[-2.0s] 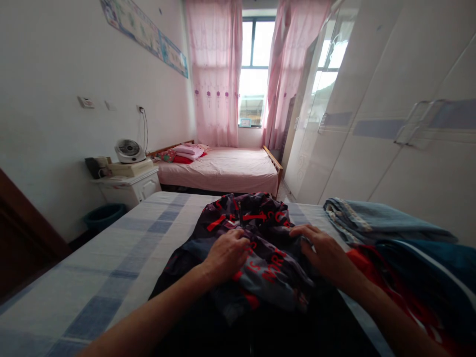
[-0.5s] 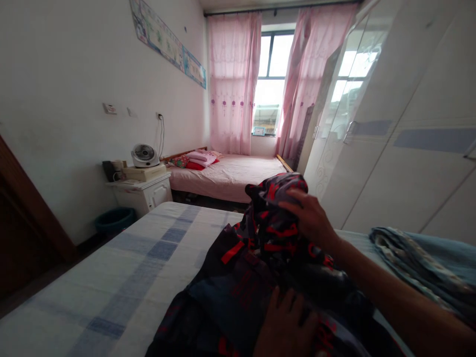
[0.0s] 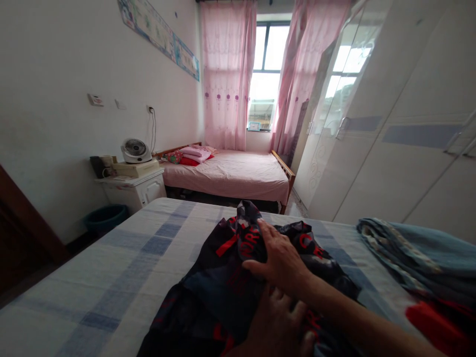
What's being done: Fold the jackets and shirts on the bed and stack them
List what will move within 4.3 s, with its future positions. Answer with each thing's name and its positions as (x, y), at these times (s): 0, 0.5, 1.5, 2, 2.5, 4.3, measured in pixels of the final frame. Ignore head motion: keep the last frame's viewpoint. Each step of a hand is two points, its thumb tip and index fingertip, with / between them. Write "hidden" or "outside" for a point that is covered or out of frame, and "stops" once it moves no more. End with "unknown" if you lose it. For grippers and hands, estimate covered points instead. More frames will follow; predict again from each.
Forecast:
black jacket with red print: (242, 283) (252, 276) (272, 299) (276, 304) (284, 311) outside
left hand: (319, 340)/(312, 304) (320, 341)/(309, 302) (255, 276)/(261, 277) (280, 282)/(273, 275) (283, 314)/(287, 290) (185, 305)/(182, 307)
right hand: (250, 258)/(258, 220) (292, 189)/(278, 180) (288, 241)/(290, 242) (299, 230)/(295, 235) (294, 233)/(289, 218) (403, 354)/outside

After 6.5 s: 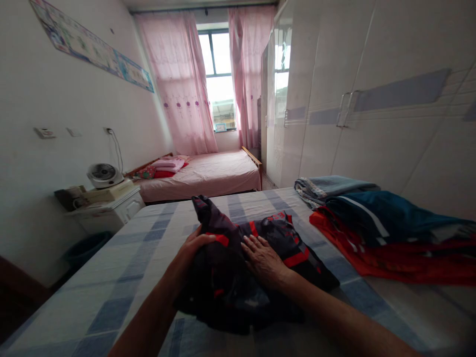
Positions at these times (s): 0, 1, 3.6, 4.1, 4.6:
black jacket with red print: (245, 270) (293, 255) (331, 199) stops
left hand: (217, 236)/(218, 230) (306, 297)/(308, 268) (293, 285)/(290, 275) (294, 285)/(288, 279) (271, 252)/(283, 245)
right hand: (245, 262)/(241, 245) (260, 227)/(255, 214) unknown

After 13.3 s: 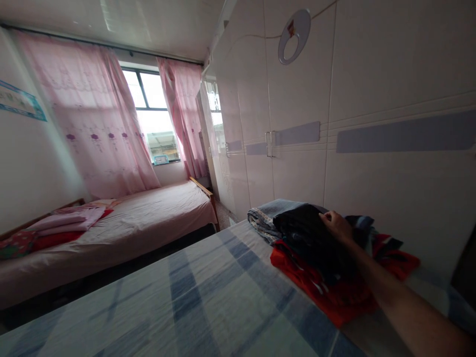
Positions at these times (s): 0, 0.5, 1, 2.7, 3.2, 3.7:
black jacket with red print: (311, 236) (309, 247) outside outside hidden hidden
right hand: (321, 214)/(323, 218) (305, 205)/(303, 210) (186, 262)/(191, 274) (234, 291)/(235, 300) (232, 294)/(235, 301) (231, 294)/(235, 301)

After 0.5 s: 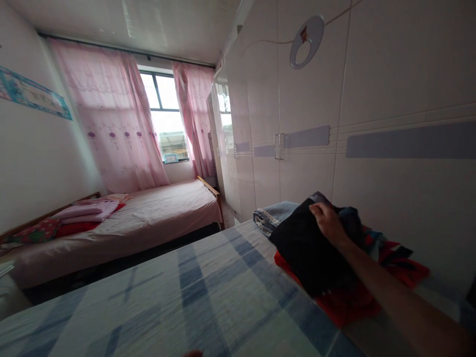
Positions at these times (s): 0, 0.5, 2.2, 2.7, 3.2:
black jacket with red print: (312, 248) (205, 352) outside hidden hidden
right hand: (310, 207)/(308, 211) (198, 251)/(202, 262) (238, 285)/(239, 293) stops

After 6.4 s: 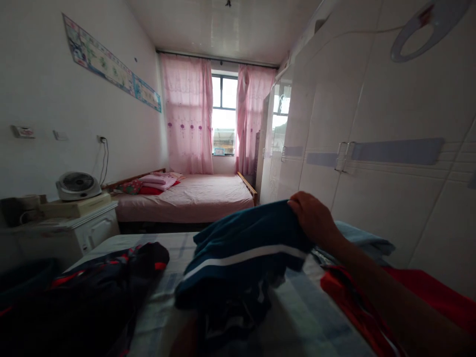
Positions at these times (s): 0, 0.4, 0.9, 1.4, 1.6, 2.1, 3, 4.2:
teal jacket with white stripes: (242, 258) (241, 274) (269, 290) (230, 312) (213, 321) (194, 323) (85, 326) hidden
left hand: (214, 329)/(218, 319) (183, 307)/(185, 295) (226, 232)/(221, 235) unknown
right hand: (287, 203)/(288, 208) (284, 214)/(286, 218) (304, 235)/(302, 235) (287, 292)/(280, 288) (288, 293)/(280, 289) (288, 294)/(280, 289) stops

